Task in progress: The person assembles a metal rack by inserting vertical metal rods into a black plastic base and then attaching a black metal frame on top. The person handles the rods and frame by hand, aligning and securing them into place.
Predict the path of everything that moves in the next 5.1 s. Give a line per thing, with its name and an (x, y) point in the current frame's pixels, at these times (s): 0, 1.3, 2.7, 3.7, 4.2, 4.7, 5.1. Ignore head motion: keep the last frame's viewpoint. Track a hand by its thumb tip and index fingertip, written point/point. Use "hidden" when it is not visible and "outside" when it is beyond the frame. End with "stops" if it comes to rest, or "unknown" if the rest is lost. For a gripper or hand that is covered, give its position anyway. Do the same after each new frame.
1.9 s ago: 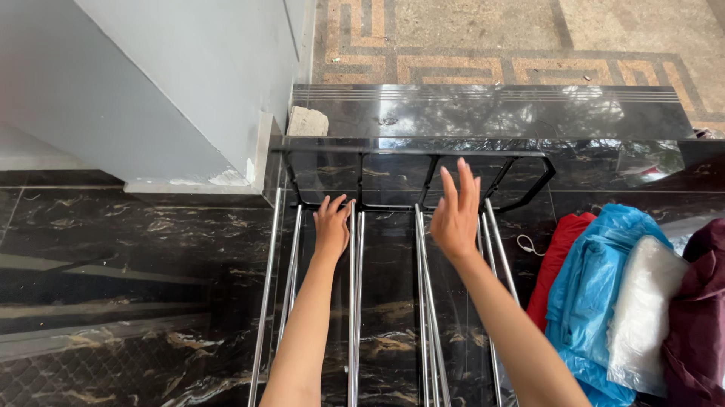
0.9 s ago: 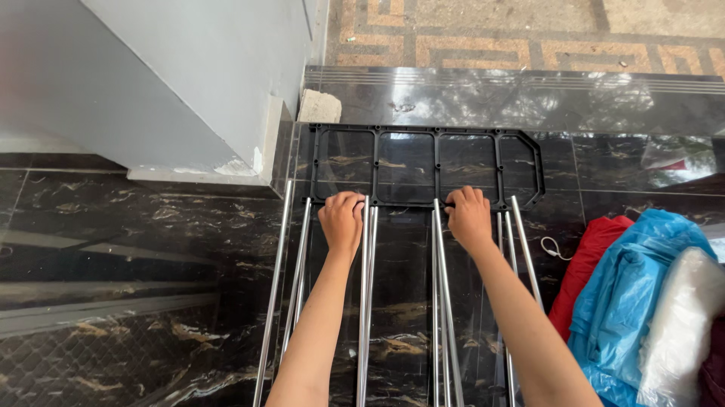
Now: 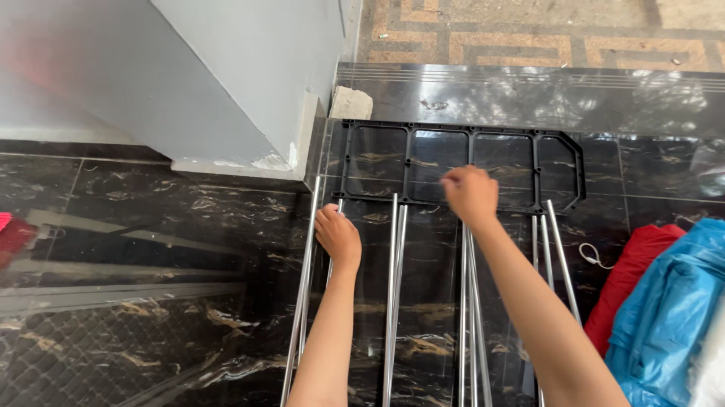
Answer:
black plastic rack side frame: (459, 167) (492, 171) (491, 170) (475, 182) stops
left hand: (341, 213)/(336, 208) (351, 216)/(345, 204) (351, 209)/(346, 188) (389, 220)/(386, 217) (400, 208)/(398, 180) (408, 203)/(408, 191) (413, 205)/(409, 193)
right hand: (446, 180)/(448, 179) (411, 188)/(420, 184) (414, 194)/(417, 187) (402, 229)/(418, 231) (409, 227)/(418, 229) stops

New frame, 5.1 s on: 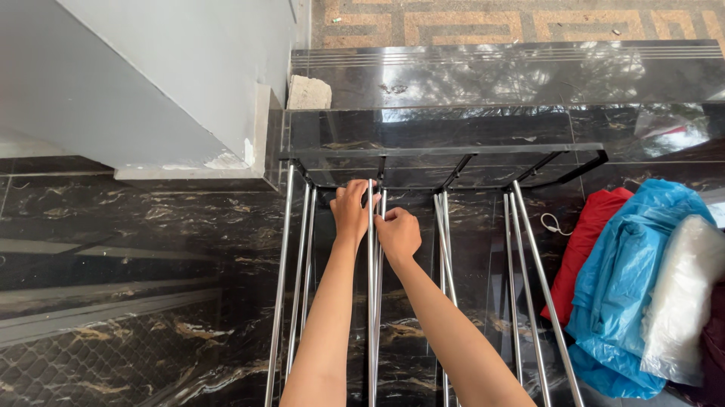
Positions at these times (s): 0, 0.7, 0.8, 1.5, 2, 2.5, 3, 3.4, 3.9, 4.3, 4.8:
black plastic rack side frame: (439, 168) (433, 170) (433, 170) (416, 165) (413, 167) (413, 165) (413, 168) (413, 166) (413, 166) (412, 166) (432, 176)
rack base with chrome rods: (409, 298) (409, 311) (409, 311) (407, 306) (407, 303) (408, 304) (407, 303) (409, 303) (409, 302) (407, 302) (407, 313)
left hand: (379, 197)/(373, 185) (334, 205)/(340, 187) (329, 210)/(337, 198) (424, 199)/(433, 179) (431, 197)/(435, 186) (432, 205)/(434, 188) (431, 203)/(434, 188) (430, 197)/(434, 189) (431, 199)/(435, 190) (430, 199)/(435, 189) (426, 193)/(435, 190)
right hand: (375, 216)/(384, 221) (398, 235)/(389, 221) (429, 228)/(414, 218) (442, 253)/(458, 250) (438, 252)/(449, 252) (434, 249)/(451, 251) (439, 251)/(449, 250) (441, 249)/(450, 254) (440, 250)/(449, 252) (438, 251)/(446, 250) (469, 246)/(466, 237)

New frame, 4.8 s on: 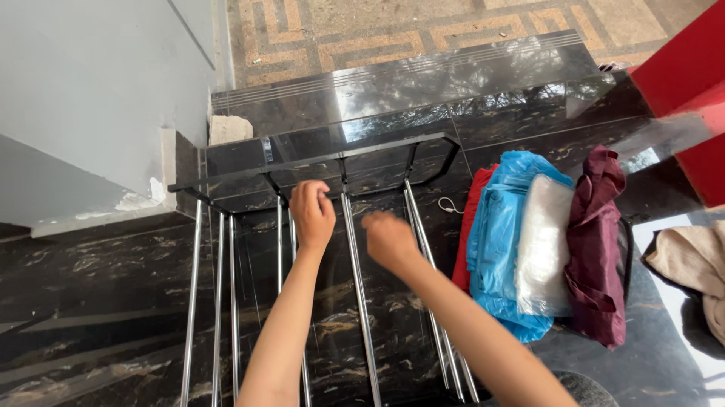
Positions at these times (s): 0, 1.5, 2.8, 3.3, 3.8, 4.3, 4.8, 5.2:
left hand: (320, 193)/(324, 189) (404, 198)/(404, 184) (399, 196)/(407, 183) (401, 195)/(407, 184) (411, 197)/(407, 184) (410, 198)/(407, 174) (407, 182)/(410, 183) (406, 182)/(408, 162)
right hand: (371, 234)/(368, 227) (414, 223)/(423, 223) (415, 226)/(427, 228) (414, 224)/(426, 228) (414, 222)/(423, 223) (424, 206)/(416, 215) (425, 211)/(430, 225) (428, 206)/(426, 218)

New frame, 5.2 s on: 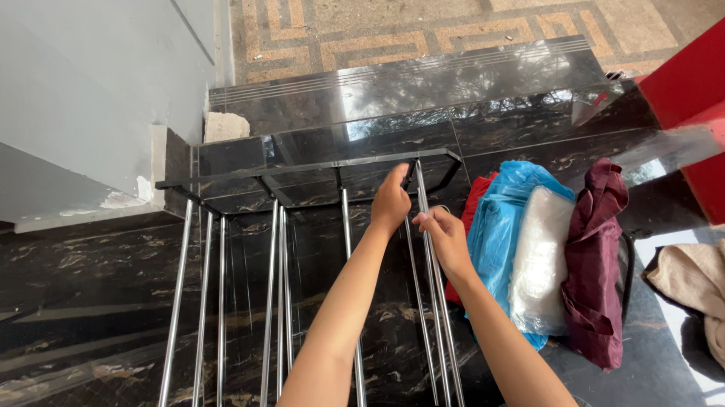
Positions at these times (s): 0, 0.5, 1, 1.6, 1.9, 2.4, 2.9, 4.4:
left hand: (401, 188)/(404, 167) (401, 176)/(414, 158) (400, 160)/(412, 151) (403, 160)/(412, 152) (401, 161)/(412, 153) (396, 188)/(407, 184) (402, 183)/(406, 170) (393, 198)/(394, 173)
right hand: (422, 216)/(420, 228) (420, 218)/(420, 230) (419, 217)/(418, 230) (419, 218)/(419, 230) (419, 214)/(419, 228) (417, 230)/(420, 221) (416, 233)/(415, 223) (423, 222)/(421, 215)

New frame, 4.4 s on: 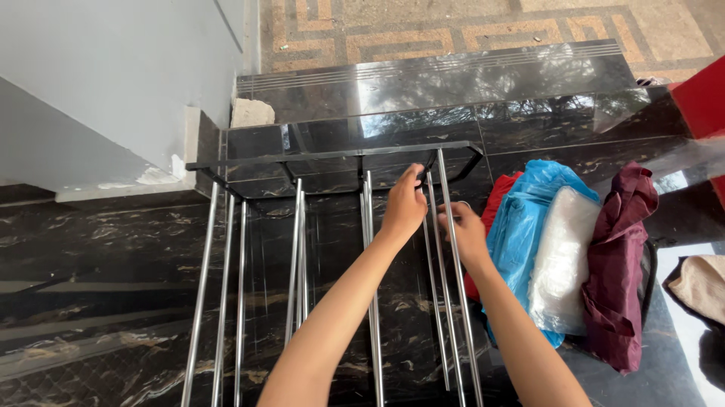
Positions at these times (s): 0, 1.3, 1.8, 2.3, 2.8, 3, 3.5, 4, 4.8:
left hand: (416, 189)/(420, 165) (358, 198)/(364, 166) (366, 190)/(366, 166) (362, 189)/(367, 166) (364, 187)/(365, 171) (363, 187)/(365, 171) (366, 190)/(366, 174) (362, 197)/(363, 186) (353, 167)/(364, 157)
right hand: (444, 215)/(443, 209) (369, 231)/(380, 218) (374, 237)/(377, 231) (371, 237)/(372, 233) (371, 237)/(373, 232) (370, 237)/(372, 232) (372, 237)/(371, 232) (372, 225)/(381, 231) (365, 221)/(371, 234)

